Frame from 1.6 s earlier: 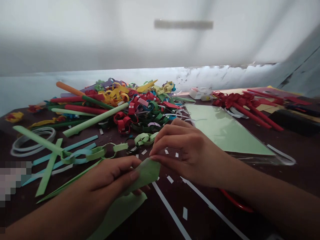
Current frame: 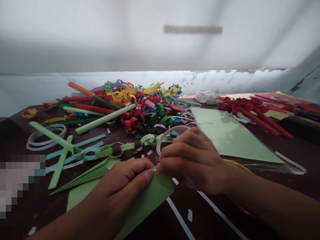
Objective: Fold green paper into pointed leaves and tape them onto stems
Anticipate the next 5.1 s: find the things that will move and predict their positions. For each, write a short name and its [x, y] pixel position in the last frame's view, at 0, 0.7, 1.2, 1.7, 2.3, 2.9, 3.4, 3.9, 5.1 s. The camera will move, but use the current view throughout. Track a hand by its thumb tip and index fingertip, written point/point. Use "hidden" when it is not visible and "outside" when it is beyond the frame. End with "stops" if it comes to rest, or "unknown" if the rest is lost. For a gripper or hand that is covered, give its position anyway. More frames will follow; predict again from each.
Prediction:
folded pointed green paper leaf: [150, 199] [150, 176] [156, 143] [162, 132] [149, 122] [156, 132] [159, 133] [160, 134] [158, 143]
thin white tape roll: [167, 141] [170, 143] [181, 123] [204, 110] [188, 139] [166, 173] [177, 183] [171, 164] [163, 172]
left hand: [159, 168]/[157, 190] [154, 162]/[152, 181] [146, 147]/[153, 168] [140, 143]/[141, 150] [143, 145]/[145, 153] [150, 150]/[149, 150] [147, 147]/[146, 153] [148, 148]/[147, 150] [156, 165]/[158, 158]
right hand: [165, 167]/[159, 168] [158, 167]/[159, 138] [169, 134]/[175, 115] [177, 124]/[197, 98] [171, 140]/[184, 114] [167, 161]/[145, 144] [156, 160]/[155, 163] [151, 173]/[152, 163] [153, 158]/[149, 159]

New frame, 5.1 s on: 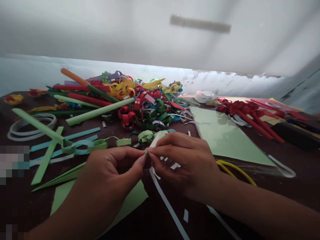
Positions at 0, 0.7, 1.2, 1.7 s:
folded pointed green paper leaf: [157, 140] [149, 124] [158, 130] [161, 132]
thin white tape roll: [161, 171] [210, 121] [157, 157] [169, 167]
left hand: [154, 162]/[156, 156] [131, 132]/[129, 137] [140, 141]/[141, 149] [147, 146]/[152, 150]
right hand: [151, 155]/[147, 156] [202, 98]/[201, 107] [159, 152]/[153, 153] [145, 149]/[154, 146]

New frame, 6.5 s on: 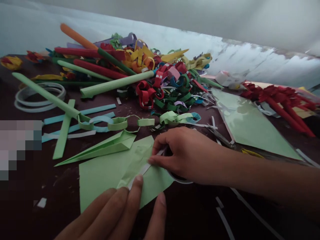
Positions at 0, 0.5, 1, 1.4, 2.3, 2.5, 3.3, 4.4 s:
folded pointed green paper leaf: [136, 167] [130, 183] [137, 167] [130, 200] [106, 177] [93, 166] [172, 96] [148, 88]
thin white tape roll: [180, 172] [166, 157] [187, 163] [185, 159] [179, 145] [181, 147] [185, 153] [170, 156]
right hand: [150, 159]/[154, 160] [152, 161]/[154, 159] [155, 167]/[155, 167] [170, 205]/[170, 202] [188, 119]/[172, 65] [178, 136]/[160, 87] [185, 93]/[177, 114] [162, 127]/[153, 125]

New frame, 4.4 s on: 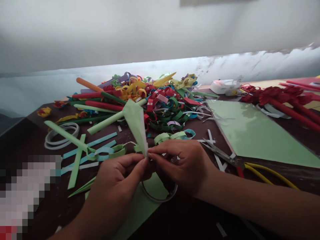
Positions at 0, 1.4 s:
folded pointed green paper leaf: [137, 125] [120, 143]
left hand: [155, 158]/[160, 160] [152, 164]/[160, 177]
right hand: [151, 156]/[144, 155] [151, 163]/[150, 173]

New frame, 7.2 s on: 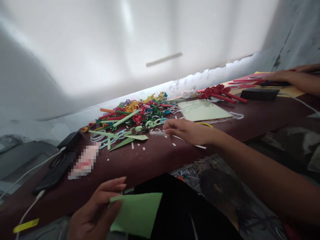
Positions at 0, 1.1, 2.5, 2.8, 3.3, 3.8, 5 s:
small square green paper sheet: hidden [146, 190] [156, 197] [157, 197] [157, 195] [158, 194] [165, 194]
thin white tape roll: [159, 133] [185, 164] [170, 190] [172, 190] [173, 188] [175, 190] [178, 185]
right hand: [163, 133]/[167, 137] [174, 157]/[176, 152] [152, 175]/[148, 149] [154, 175]/[152, 143] [155, 173]/[152, 140] [156, 176]/[154, 141] [159, 172]/[156, 140]

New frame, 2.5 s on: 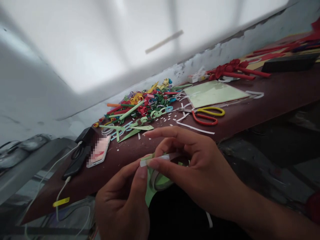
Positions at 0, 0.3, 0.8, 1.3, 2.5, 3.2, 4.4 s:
small square green paper sheet: [155, 181] [156, 181] [156, 180] [157, 179] [160, 178] [161, 162] [162, 167]
thin white tape roll: [165, 175] [167, 175] [167, 173] [168, 175] [173, 170] [173, 159] [169, 163]
left hand: [145, 163]/[141, 159] [146, 162]/[140, 160] [145, 164]/[139, 162] [146, 163]/[140, 159] [152, 167]/[145, 165] [150, 161]/[147, 164] [137, 163]/[140, 164]
right hand: [147, 161]/[141, 137] [149, 161]/[146, 131] [150, 160]/[146, 128] [151, 162]/[147, 128] [155, 159]/[148, 128] [154, 157]/[153, 161] [157, 156]/[159, 162]

